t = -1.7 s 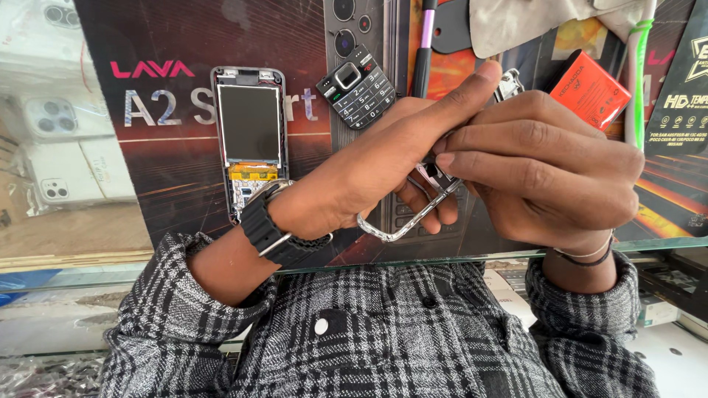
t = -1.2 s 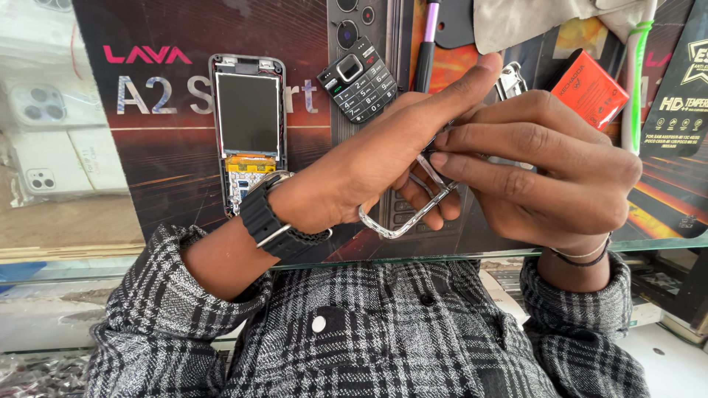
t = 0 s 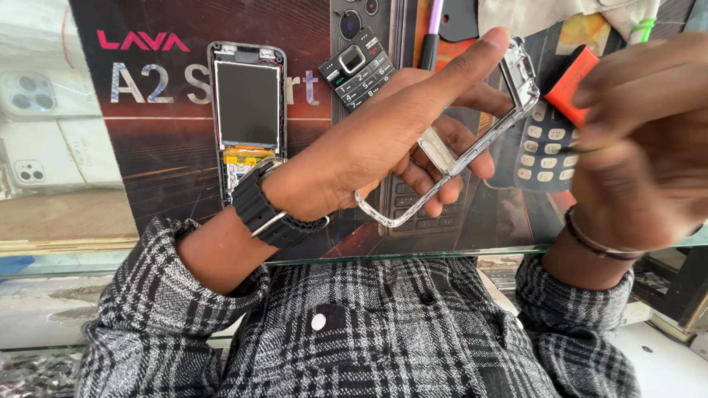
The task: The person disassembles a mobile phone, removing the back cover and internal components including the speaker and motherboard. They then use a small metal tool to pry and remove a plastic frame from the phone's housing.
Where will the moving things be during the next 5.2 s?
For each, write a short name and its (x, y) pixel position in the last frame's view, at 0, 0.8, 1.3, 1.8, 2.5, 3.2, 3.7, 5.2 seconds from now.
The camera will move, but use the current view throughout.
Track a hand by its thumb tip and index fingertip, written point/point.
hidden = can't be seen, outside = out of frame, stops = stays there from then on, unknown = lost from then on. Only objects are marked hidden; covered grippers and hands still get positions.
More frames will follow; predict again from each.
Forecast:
silver-edged phone front cover: (451, 142) (477, 104) (493, 101) (495, 95) (417, 64) (393, 66) (400, 69) (550, 102)
left hand: (500, 28)/(517, 111) outside/(523, 58) outside/(558, 55) outside/(543, 110) outside/(463, 56) outside/(457, 52) (345, 1)/(458, 48) (539, 61)/(558, 94)
right hand: (567, 111)/(642, 67) outside/(694, 83) unknown

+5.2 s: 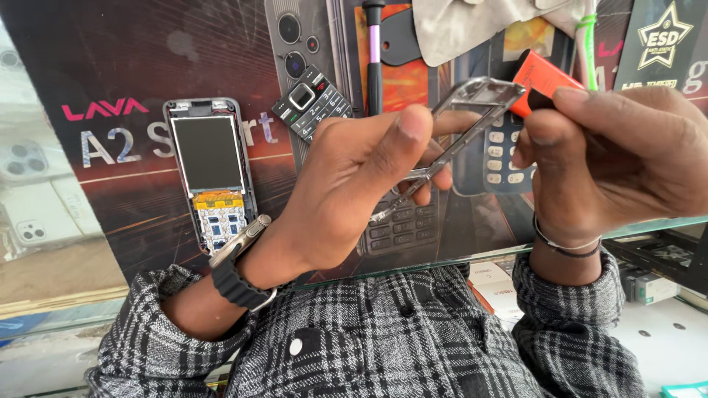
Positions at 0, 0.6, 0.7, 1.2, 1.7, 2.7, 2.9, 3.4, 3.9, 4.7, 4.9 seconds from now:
silver-edged phone front cover: (448, 144) (448, 167) (446, 159) (439, 152) (439, 152) (439, 152) (439, 152) hidden hidden hidden hidden
phone motherboard with screen and speaker: (212, 177) (212, 177) (212, 177) (212, 177) (204, 95) (310, 117) (330, 132) (358, 147) (365, 161) (355, 166) (362, 168)
dark grey phone back housing: (212, 177) (212, 177) (212, 177) (212, 177) (224, 96) (333, 133) (347, 126) (398, 124) (402, 132) (402, 143) (413, 150)
left hand: (404, 127)/(471, 124) (471, 203)/(443, 95) (454, 199)/(434, 112) (273, 146)/(190, 44) (264, 106)/outside (314, 126)/(309, 15) (372, 170)/(306, 42) (408, 188)/(339, 81) (411, 202)/(350, 94) (384, 206)/(321, 99) (388, 214)/(324, 105)
right hand: (540, 107)/(573, 93) (605, 117)/(604, 115) (606, 124)/(602, 123) (624, 111)/(599, 115) (552, 74)/(565, 60) (375, 240)/(408, 93) (352, 244)/(385, 107) (384, 209)/(398, 130) (382, 211)/(402, 149) (387, 213)/(396, 121) (386, 215)/(384, 141)

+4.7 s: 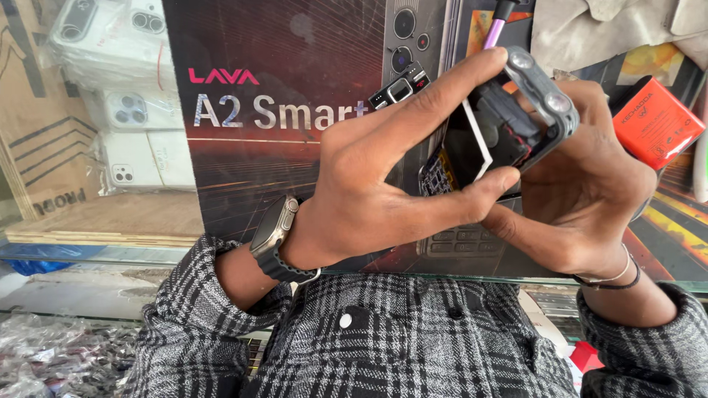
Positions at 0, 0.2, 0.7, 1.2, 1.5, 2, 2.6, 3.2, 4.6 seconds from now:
phone motherboard with screen and speaker: (465, 149) (471, 152) (424, 130) (418, 107) (417, 109) (410, 116) (411, 145) (421, 157) (435, 184)
dark grey phone back housing: (520, 133) (529, 141) (527, 137) (542, 118) (540, 119) (527, 121) (509, 162) (514, 179) (489, 194)
left hand: (499, 184)/(482, 69) (504, 192)/(486, 74) (427, 85)/(449, 27) (366, 6)/(456, 19) (364, 9)/(458, 13) (388, 47)/(448, 35) (482, 147)/(452, 51) (490, 163)/(474, 72) (496, 146)/(496, 123)
right hand: (483, 200)/(519, 111) (479, 203)/(501, 128) (508, 187)/(543, 105) (533, 175)/(566, 84) (530, 174)/(560, 84) (521, 173)/(546, 88) (549, 153)/(532, 134) (557, 158)/(554, 131) (529, 127)/(544, 121)

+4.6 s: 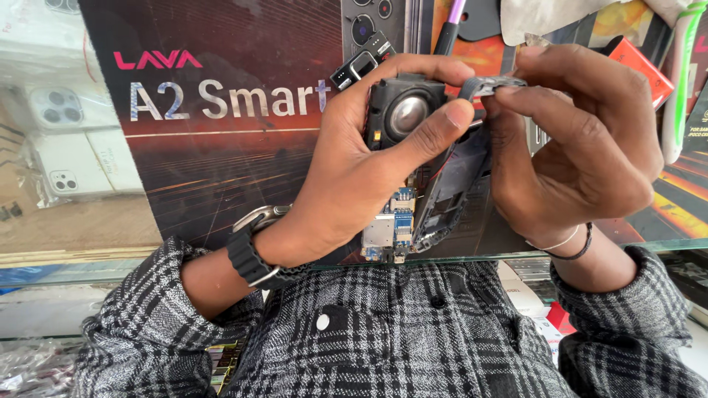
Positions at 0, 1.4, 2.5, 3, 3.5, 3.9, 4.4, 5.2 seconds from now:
phone motherboard with screen and speaker: (398, 166) (404, 177) (441, 161) (431, 167) (423, 186) (411, 180) (408, 171) (407, 164)
dark grey phone back housing: (459, 171) (453, 175) (506, 189) (495, 198) (480, 221) (472, 206) (462, 184) (474, 176)
left hand: (461, 119)/(461, 92) (482, 128)/(467, 111) (514, 180)/(518, 133) (501, 166)/(522, 118) (501, 179)/(520, 110) (488, 126)/(495, 102) (469, 96)/(475, 80) (474, 97)/(479, 76)
right hand: (498, 94)/(514, 86) (480, 128)/(506, 87) (572, 166)/(587, 136) (579, 168)/(585, 134) (551, 188)/(544, 143) (513, 126)/(541, 90) (497, 101)/(513, 96) (527, 149)/(560, 127)

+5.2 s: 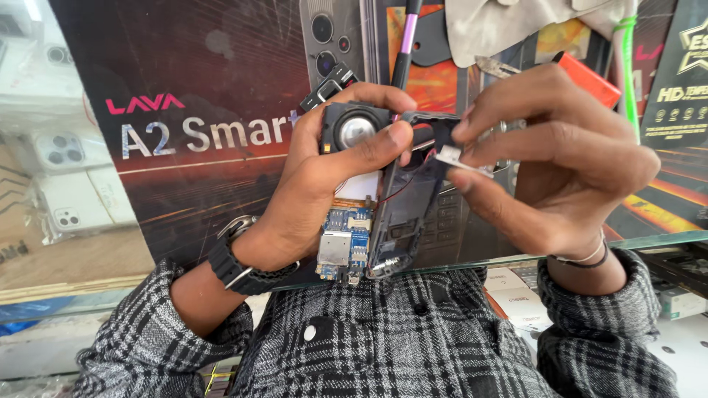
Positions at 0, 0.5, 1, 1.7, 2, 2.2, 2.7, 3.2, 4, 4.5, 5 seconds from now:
phone motherboard with screen and speaker: (352, 190) (360, 197) (348, 191) (321, 156) (315, 156) (323, 153) (368, 163) (398, 179) (379, 166) (373, 158) (312, 135)
dark grey phone back housing: (412, 197) (413, 209) (416, 204) (456, 161) (463, 145) (467, 141) (503, 143) (517, 156) (493, 171) (461, 179) (574, 90)
left hand: (399, 129)/(409, 108) (386, 114)/(416, 125) (383, 147)/(385, 120) (340, 87)/(344, 67) (340, 72)/(343, 47) (353, 78)/(347, 40) (408, 160)/(362, 38) (435, 189)/(410, 64) (432, 169)/(378, 63) (411, 164)/(359, 66) (356, 139)/(310, 36)
right hand: (455, 169)/(477, 149) (414, 172)/(428, 149) (424, 162)/(428, 130) (504, 103)/(511, 79) (498, 96)/(517, 77) (495, 106)/(527, 60) (558, 103)/(613, 85) (575, 128)/(650, 105) (426, 165)/(454, 110) (397, 166)/(404, 133) (507, 114)/(534, 76)

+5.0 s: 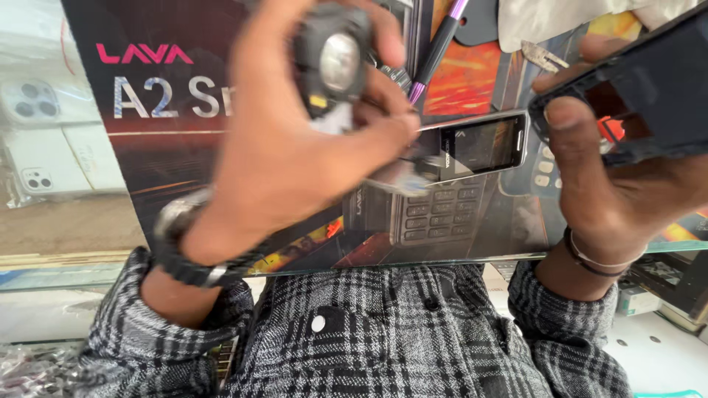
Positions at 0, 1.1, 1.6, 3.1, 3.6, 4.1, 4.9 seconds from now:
phone motherboard with screen and speaker: (348, 116) (198, 61) (217, 103) stops
dark grey phone back housing: (636, 99) (663, 60) (365, 190) (400, 253) (398, 250) (401, 240) (406, 240)
small metal blade: (544, 57) (544, 57) (544, 57) (469, 181) (514, 167) (488, 179) (467, 185)
left hand: (406, 125)/(374, 1) outside (487, 167)/(488, 86) (426, 142)/(451, 257) (434, 145)/(480, 218) (427, 138)/(466, 241) (428, 153)/(449, 252)
right hand: (557, 117)/(592, 80) (574, 119)/(616, 67) (385, 279)/(383, 226) (498, 173)/(526, 94) (499, 175)/(512, 83) (499, 183)/(507, 112) (498, 199)/(488, 157)

